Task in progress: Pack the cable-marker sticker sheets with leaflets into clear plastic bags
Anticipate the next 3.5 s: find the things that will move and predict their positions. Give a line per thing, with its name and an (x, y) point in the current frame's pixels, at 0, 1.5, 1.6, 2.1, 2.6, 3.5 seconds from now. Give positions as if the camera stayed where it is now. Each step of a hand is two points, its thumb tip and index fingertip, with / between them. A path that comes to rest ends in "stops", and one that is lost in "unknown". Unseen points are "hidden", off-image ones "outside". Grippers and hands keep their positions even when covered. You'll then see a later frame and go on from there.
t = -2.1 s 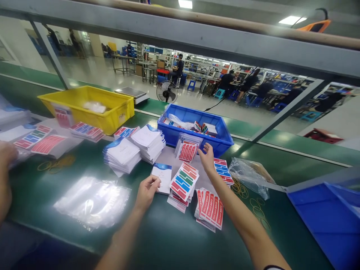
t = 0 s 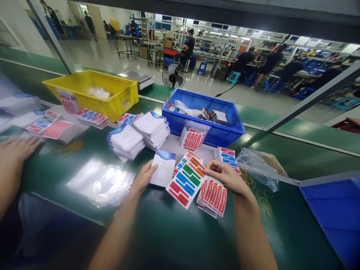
white and blue leaflet: (163, 168) (162, 164) (162, 163) (172, 205) hidden hidden
multicolour sticker sheet: (187, 181) (175, 178) (176, 178) (191, 181) (211, 195) hidden
red sticker sheet: (215, 195) (218, 196) (219, 195) (194, 200) (192, 210) (176, 207)
left hand: (158, 164)/(162, 161) (167, 174)/(169, 170) (168, 175)/(169, 170) (180, 183)/(184, 179) (191, 208)/(194, 202) (140, 189)/(136, 184)
right hand: (201, 169)/(205, 172) (218, 193)/(220, 185) (220, 190)/(223, 186) (204, 189)/(205, 194) (196, 198)/(200, 193) (180, 212)/(176, 206)

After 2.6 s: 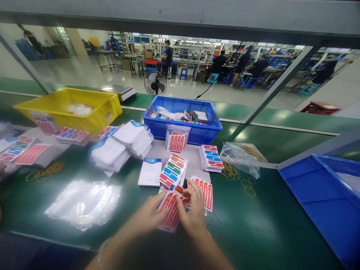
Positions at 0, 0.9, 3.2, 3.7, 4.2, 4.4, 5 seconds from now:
red sticker sheet: (171, 211) (163, 211) hidden hidden hidden (164, 215) (161, 223)
clear plastic bag: hidden hidden hidden hidden (88, 200) (96, 202) (125, 217)
left hand: (172, 209)/(177, 203) (123, 200)/(120, 196) (47, 117)/(43, 127) (115, 187)/(116, 184) (83, 210)/(83, 218) (109, 207)/(111, 214) (147, 216)/(149, 219)
right hand: (180, 198)/(182, 192) (168, 216)/(164, 210) unknown

